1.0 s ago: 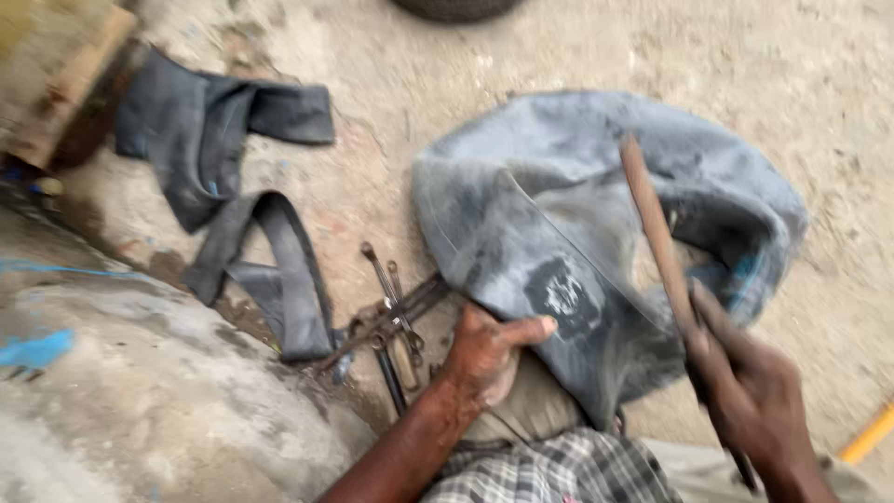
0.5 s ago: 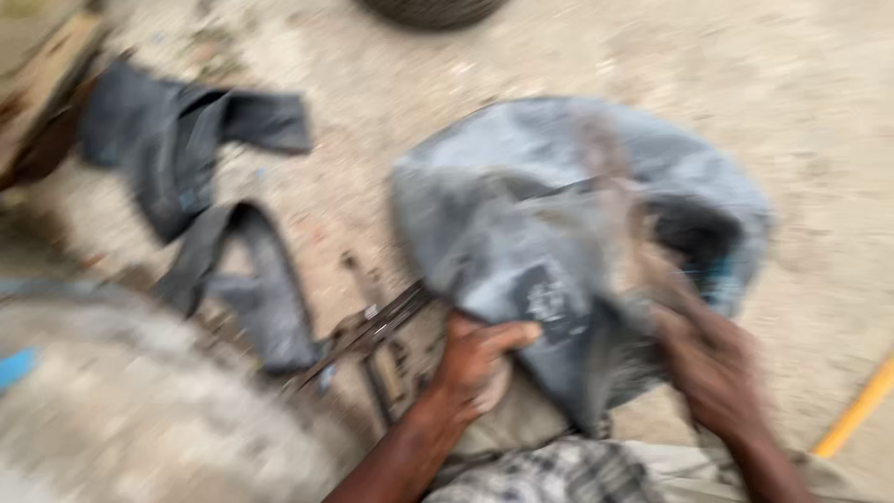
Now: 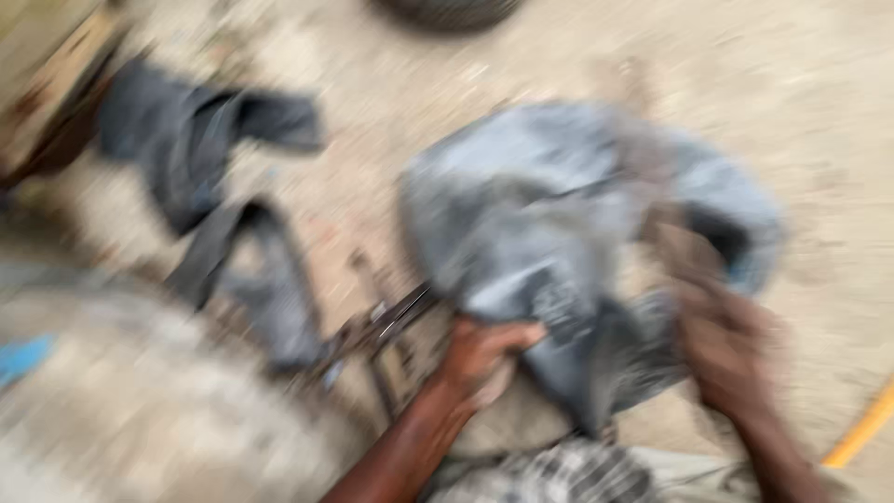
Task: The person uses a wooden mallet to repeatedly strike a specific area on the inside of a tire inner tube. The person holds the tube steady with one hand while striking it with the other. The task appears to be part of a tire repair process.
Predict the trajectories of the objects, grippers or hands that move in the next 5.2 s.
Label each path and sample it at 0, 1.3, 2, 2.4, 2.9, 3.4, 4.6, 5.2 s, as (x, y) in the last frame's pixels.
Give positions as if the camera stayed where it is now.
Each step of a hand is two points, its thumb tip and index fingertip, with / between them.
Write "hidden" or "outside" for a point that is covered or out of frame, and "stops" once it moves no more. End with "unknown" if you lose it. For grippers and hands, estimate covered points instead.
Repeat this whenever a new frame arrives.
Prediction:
long brown stick-like rasp: (659, 217) (569, 295) (534, 218) (556, 269) (638, 345) (542, 305) (622, 342) (649, 380)
left hand: (538, 326)/(543, 311) (535, 338)/(539, 323) (523, 338)/(519, 285) (532, 333)/(535, 316) (515, 341)/(521, 301) (517, 347)/(514, 316) (523, 346)/(520, 324) (524, 351)/(525, 315)
right hand: (657, 294)/(650, 259) (592, 332)/(584, 290) (581, 264)/(574, 229) (595, 320)/(591, 270) (657, 403)/(665, 361) (580, 360)/(575, 310) (645, 402)/(648, 358) (675, 428)/(670, 379)

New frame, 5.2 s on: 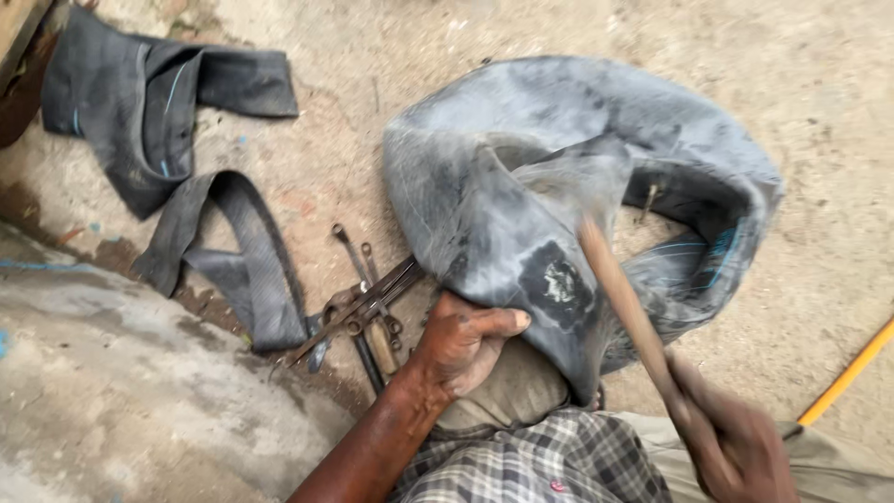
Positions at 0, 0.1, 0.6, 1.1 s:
long brown stick-like rasp: (647, 347) (578, 266) (678, 329) (676, 289)
left hand: (518, 322)/(518, 284) (521, 314)/(518, 284) (511, 334)/(512, 270) (501, 308)/(504, 263)
right hand: (672, 394)/(668, 345) (617, 329)/(613, 277) (690, 393)/(696, 352) (668, 366)/(672, 326)

